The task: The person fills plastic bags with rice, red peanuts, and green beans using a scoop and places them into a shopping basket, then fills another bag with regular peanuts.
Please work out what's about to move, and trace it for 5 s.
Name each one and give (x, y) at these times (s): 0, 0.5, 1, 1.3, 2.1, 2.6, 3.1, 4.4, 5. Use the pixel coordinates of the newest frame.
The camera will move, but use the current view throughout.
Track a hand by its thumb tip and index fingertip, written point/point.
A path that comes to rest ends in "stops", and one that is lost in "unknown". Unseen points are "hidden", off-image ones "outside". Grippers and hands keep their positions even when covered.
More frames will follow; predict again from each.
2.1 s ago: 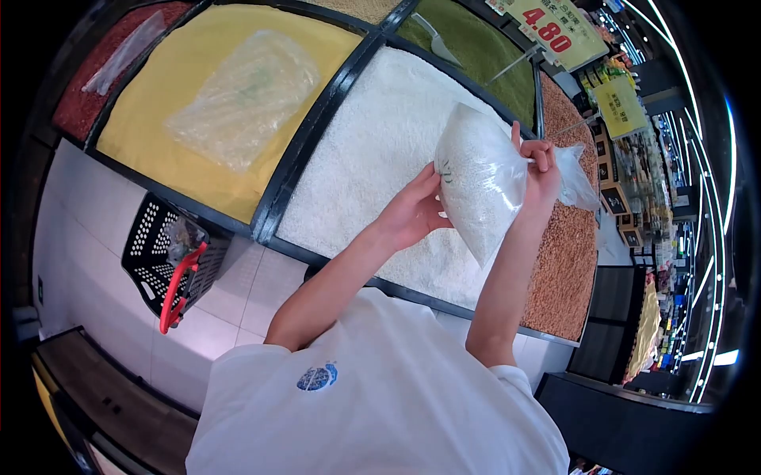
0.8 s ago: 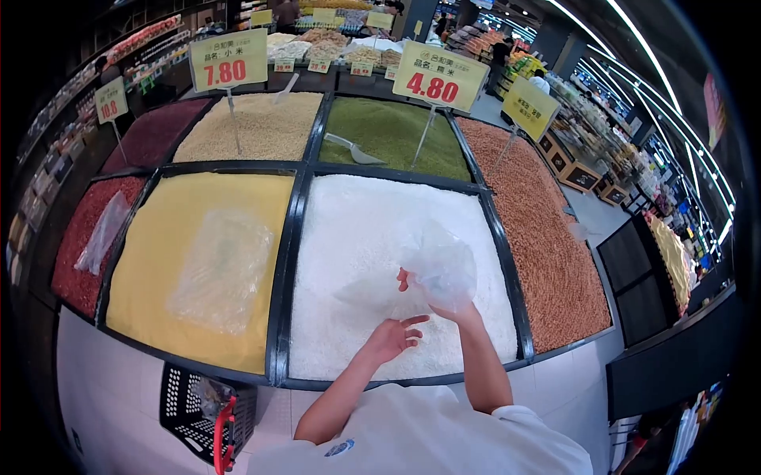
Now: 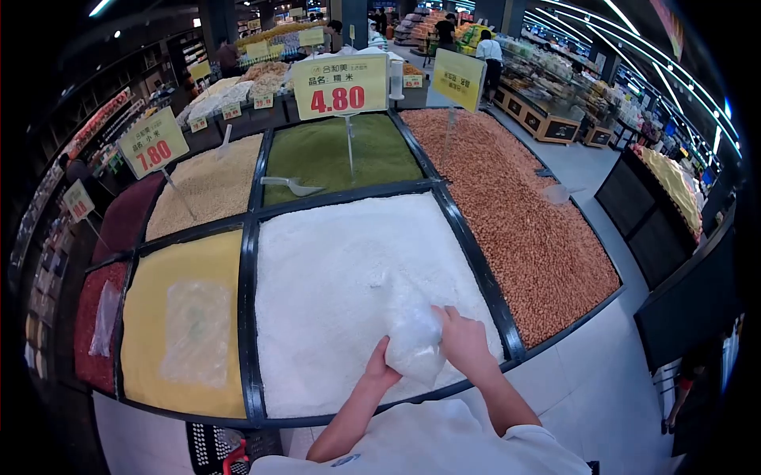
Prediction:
plastic bag of white rice: (413, 330) (442, 327) (345, 393) (263, 447) (194, 471) (162, 428) stops
black shopping basket with red handle: (232, 450) (232, 450) (232, 450) (223, 455) outside (218, 471) (211, 466) (142, 436) (124, 426)
left hand: (386, 334)/(406, 327) (449, 348)/(437, 317) (263, 445)/(256, 441) outside outside outside outside (130, 458)/(137, 454) (115, 442)/(121, 440)
right hand: (447, 337)/(434, 307) (438, 365)/(426, 337) (354, 371)/(334, 379) (261, 435)/(255, 432) (192, 467)/(194, 467) (214, 459)/(217, 460) (152, 429)/(150, 426) (129, 403)/(133, 405) (125, 359)/(135, 358)

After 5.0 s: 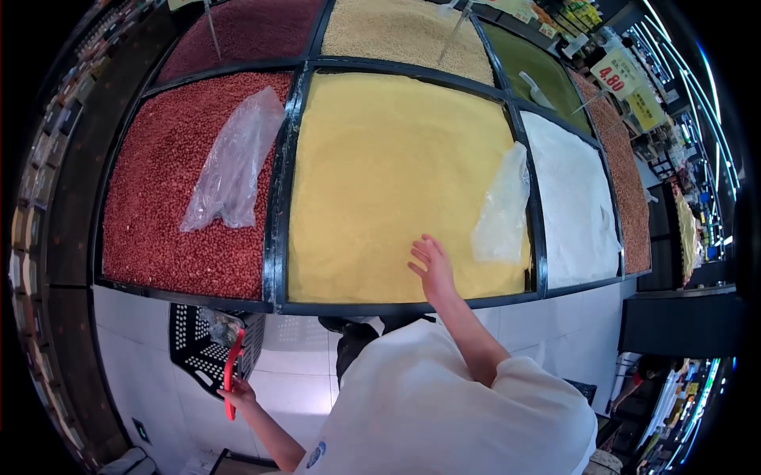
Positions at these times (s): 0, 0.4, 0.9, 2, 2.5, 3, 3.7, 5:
black shopping basket with red handle: (214, 346) (222, 354) (222, 354) (219, 346) (192, 349) (178, 352) (169, 355) (159, 337)
clear plastic bag: (234, 163) (234, 163) (234, 163) (234, 163) (234, 163) (173, 218) (164, 259) (182, 242)
left hand: (217, 387)/(228, 377) (284, 325)/(287, 321) (362, 266)/(362, 263) (240, 373)/(219, 369) (228, 369)/(223, 367) (213, 365)/(208, 361) (200, 363)/(196, 361) (182, 305)/(188, 301)
right hand: (427, 241)/(423, 236) (457, 177)/(436, 170) (457, 188)/(457, 177) (389, 226)/(386, 216) (253, 147)/(273, 111) (170, 230)/(174, 224) (174, 300)/(165, 276) (170, 227)/(166, 231)

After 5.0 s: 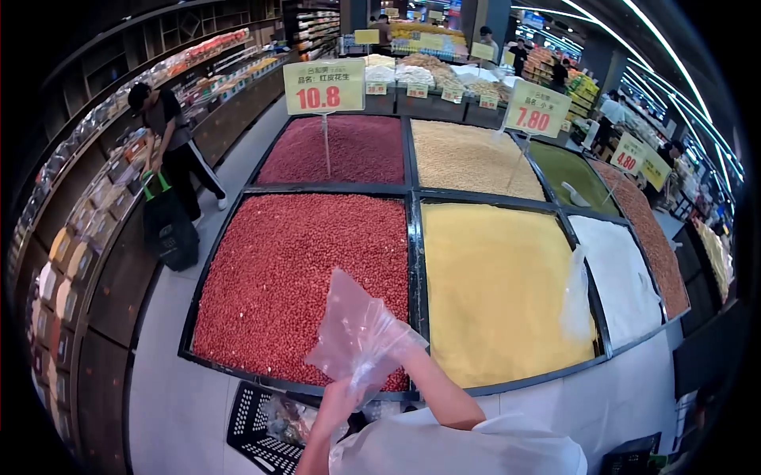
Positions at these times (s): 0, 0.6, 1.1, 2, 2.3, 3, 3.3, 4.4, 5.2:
clear plastic bag: (359, 335) (355, 341) (354, 356) (324, 363) (329, 378) (345, 364) (344, 375) (319, 380) (344, 383)
left hand: (362, 388)/(364, 385) (345, 405)/(350, 390) (335, 413)/(346, 393) (246, 358)/(269, 364) (282, 365)/(312, 368) (313, 381)/(312, 372) (300, 381)/(297, 363) (292, 367)/(287, 357) (318, 387)/(318, 375)
right hand: (358, 319)/(352, 323) (355, 331)/(347, 333) (348, 311)/(341, 312) (365, 347)/(357, 348) (340, 380)/(333, 373) (362, 369)/(366, 350) (385, 352)/(372, 346) (338, 395)/(333, 374) (369, 386)/(358, 367)

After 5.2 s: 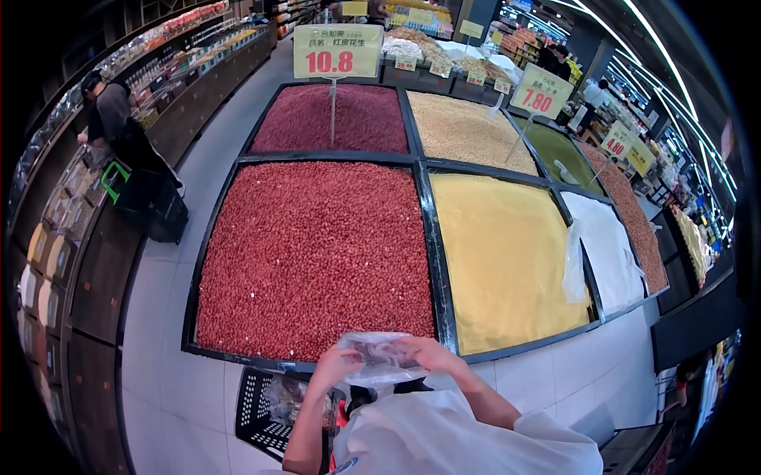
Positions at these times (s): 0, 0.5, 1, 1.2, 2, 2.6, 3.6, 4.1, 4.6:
clear plastic bag: (379, 357) (377, 354) (367, 347) (367, 348) (364, 349) (375, 339) stops
left hand: (356, 365)/(353, 352) (346, 363)/(351, 355) (337, 355)/(349, 343) (337, 350)/(343, 342) (338, 346)/(342, 341) (348, 342)/(353, 342) (359, 336)/(363, 337) stops
right hand: (413, 357)/(397, 338) (401, 352)/(398, 345) (394, 342)/(388, 337) (395, 340)/(387, 335) (387, 335)/(381, 331) (395, 320)/(400, 303) (403, 330)/(394, 319) (398, 327)/(392, 316) (397, 329)/(390, 313)

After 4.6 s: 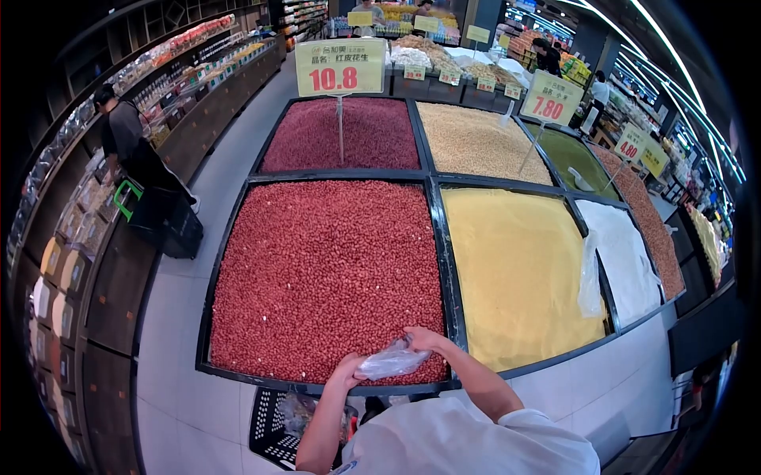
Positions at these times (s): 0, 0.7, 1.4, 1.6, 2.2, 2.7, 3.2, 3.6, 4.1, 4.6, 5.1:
left hand: (369, 357)/(369, 359) (372, 359)/(374, 361) (387, 370)/(378, 352) (382, 370)/(373, 352) (369, 368)/(360, 352) (366, 362)/(363, 347) (363, 360)/(356, 348) (381, 334)/(361, 310) (386, 340)/(387, 328) (400, 336)/(393, 313) (400, 343)/(400, 332)

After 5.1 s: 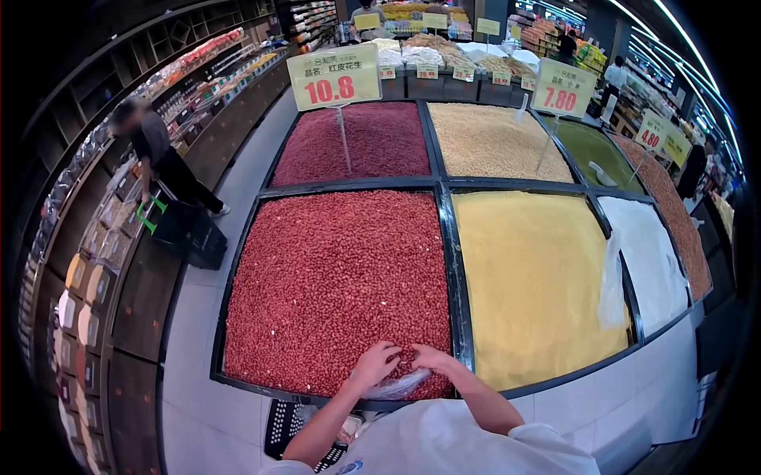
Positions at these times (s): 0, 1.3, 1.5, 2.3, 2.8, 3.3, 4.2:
left hand: (399, 361)/(400, 350) (404, 365)/(404, 352) (407, 370)/(407, 360) (410, 371)/(412, 363) (405, 357)/(402, 343) (409, 365)/(413, 357) (404, 366)/(412, 358)
right hand: (411, 369)/(410, 347) (412, 367)/(408, 345) (413, 365)/(410, 344) (415, 352)/(407, 336) (414, 353)/(404, 335) (414, 353)/(406, 333) (424, 358)/(414, 339)

